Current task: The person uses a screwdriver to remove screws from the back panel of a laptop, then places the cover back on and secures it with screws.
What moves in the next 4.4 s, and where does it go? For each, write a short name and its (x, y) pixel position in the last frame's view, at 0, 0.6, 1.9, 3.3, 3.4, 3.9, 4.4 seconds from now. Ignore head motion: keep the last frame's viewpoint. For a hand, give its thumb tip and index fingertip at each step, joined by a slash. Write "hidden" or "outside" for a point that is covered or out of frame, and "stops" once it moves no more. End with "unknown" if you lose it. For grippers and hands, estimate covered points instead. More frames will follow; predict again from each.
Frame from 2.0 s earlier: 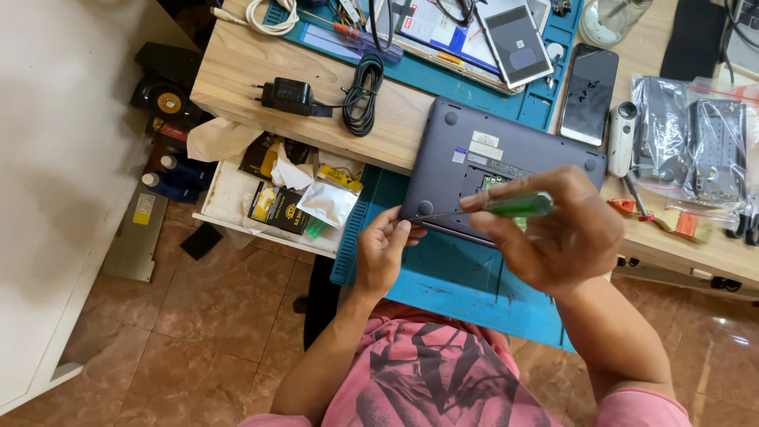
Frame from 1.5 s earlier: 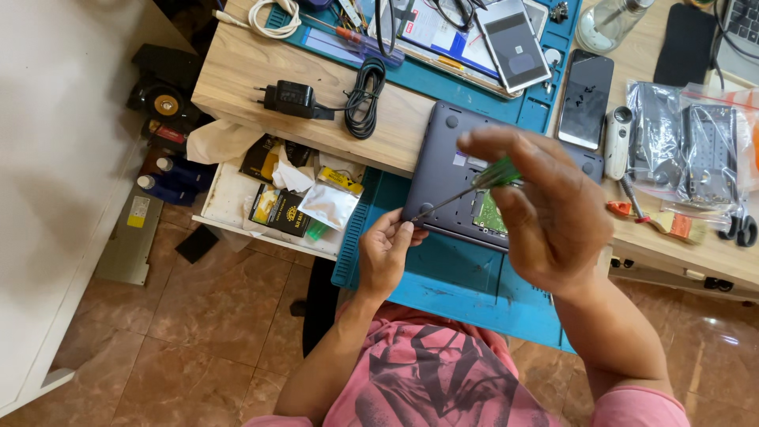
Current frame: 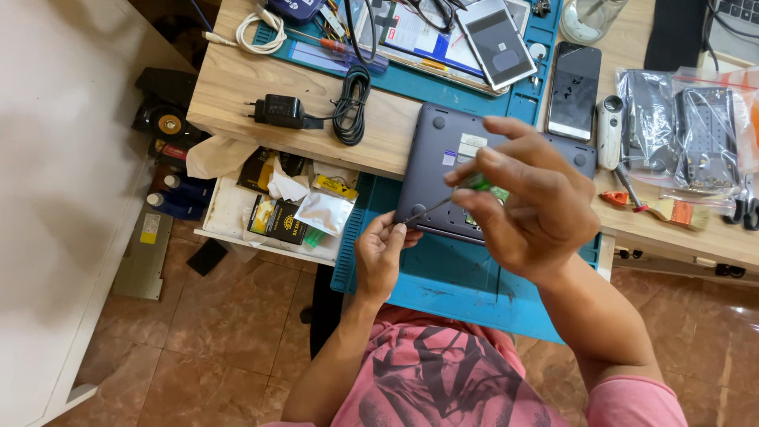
long screwdriver with green handle: (465, 191) (465, 192) (479, 194) (464, 198) (468, 200) (465, 193) (460, 209)
right hand: (462, 194)/(484, 168) (446, 205)/(494, 175) (461, 187)/(503, 179) (464, 238)/(469, 192) (483, 212)/(481, 189) (481, 205)/(471, 183) (482, 225)/(463, 198)

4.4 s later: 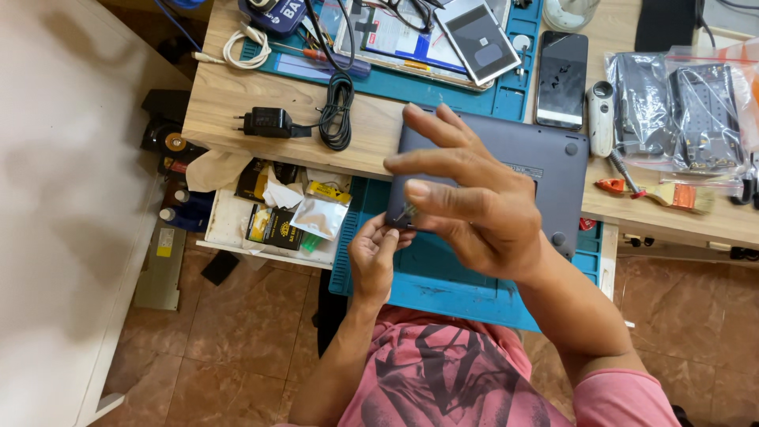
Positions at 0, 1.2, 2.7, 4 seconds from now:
long screwdriver with green handle: (410, 209) (666, 148) (741, 220) outside
left hand: (395, 231)/(397, 213) (399, 224)/(399, 214) (525, 162)/(533, 167) (589, 223)/(583, 202)
right hand: (434, 223)/(411, 198) (663, 159)/outside outside outside

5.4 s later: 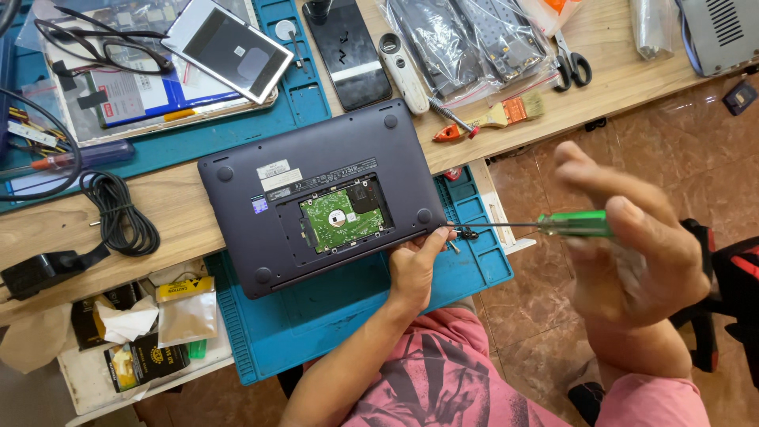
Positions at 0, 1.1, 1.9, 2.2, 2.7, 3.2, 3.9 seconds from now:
long screwdriver with green handle: (536, 224) (547, 221) (551, 220) (540, 220) (548, 229) (539, 218) (534, 231)
right hand: (585, 239)/(620, 207) (611, 231)/(600, 235) (584, 214)/(655, 208) (567, 222)/(647, 216) (584, 213)/(651, 232) (593, 215)/(591, 220) (580, 258)/(634, 230)

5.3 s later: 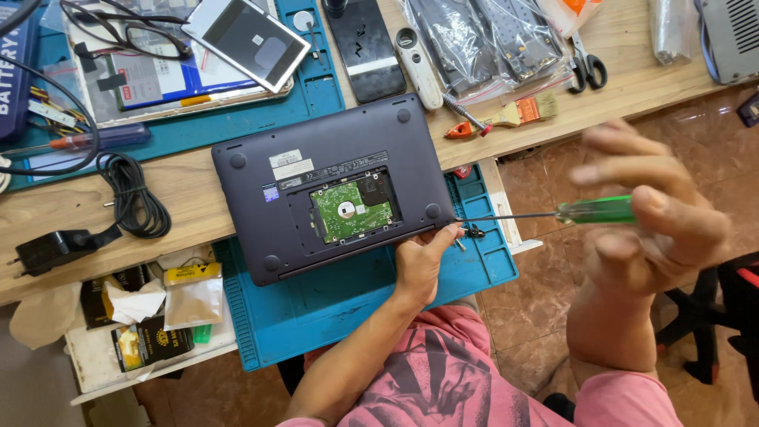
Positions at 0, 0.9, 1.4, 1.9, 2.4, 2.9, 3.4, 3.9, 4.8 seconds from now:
long screwdriver with green handle: (551, 215) (544, 215) (557, 218) (564, 219) (555, 214) (551, 214) (558, 215) (555, 216) (638, 74)
right hand: (615, 248)/(646, 200) (597, 234)/(630, 212) (591, 235)/(654, 218) (597, 220)/(666, 225) (604, 219)/(640, 205) (597, 243)/(635, 202) (603, 209)/(657, 212) (596, 216)/(646, 208) (745, 64)/outside

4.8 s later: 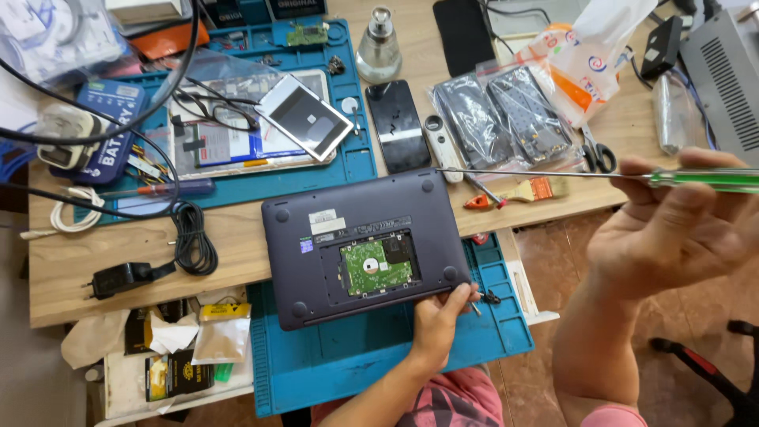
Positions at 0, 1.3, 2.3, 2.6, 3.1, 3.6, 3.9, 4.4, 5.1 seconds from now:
long screwdriver with green handle: (623, 177) (613, 191) (579, 260) (546, 239) (604, 280) (567, 271) (542, 274) (597, 284) (605, 297)
left hand: (465, 287)/(467, 281) (392, 134)/(390, 141) (397, 255)/(379, 235) (398, 277)/(374, 231) (445, 298)/(450, 282) (445, 288)/(453, 284) (445, 286)/(453, 284) (440, 309)/(459, 305) (438, 312)/(437, 296)
right hand: (704, 179)/(725, 161) (665, 193)/(742, 189) (649, 262)/(681, 255) (602, 232)/(648, 212) (656, 277)/(656, 285) (594, 264)/(672, 256) (560, 270)/(632, 257) (641, 282)/(646, 287) (684, 299)/(682, 288)

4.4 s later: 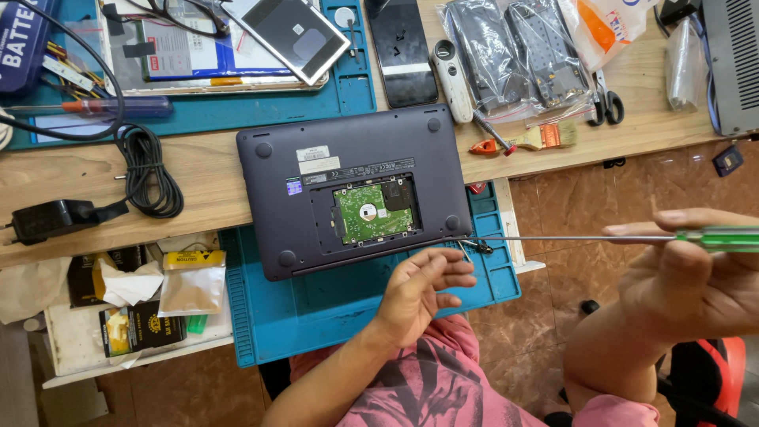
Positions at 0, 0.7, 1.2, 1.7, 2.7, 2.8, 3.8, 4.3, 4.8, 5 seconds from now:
long screwdriver with green handle: (634, 238) (633, 252) (634, 249) (613, 225) (636, 251) (636, 258) (641, 256) (625, 237) (603, 226) (584, 236)
left hand: (443, 260)/(461, 256) (439, 263)/(439, 247) (448, 265)/(434, 220) (442, 241)/(447, 225) (445, 257)/(465, 256) (435, 254)/(463, 247) (445, 264)/(439, 227) (441, 246)/(442, 232) (439, 240)/(440, 223) (440, 239)/(442, 225)
right hand: (697, 238)/(685, 242) (733, 256)/(717, 244) (735, 252)/(714, 239) (652, 219)/outside (695, 248)/(683, 260) (723, 259)/(715, 255) (721, 255)/(704, 259) (665, 230)/outside (631, 219)/(746, 209) (616, 259)/(721, 232)

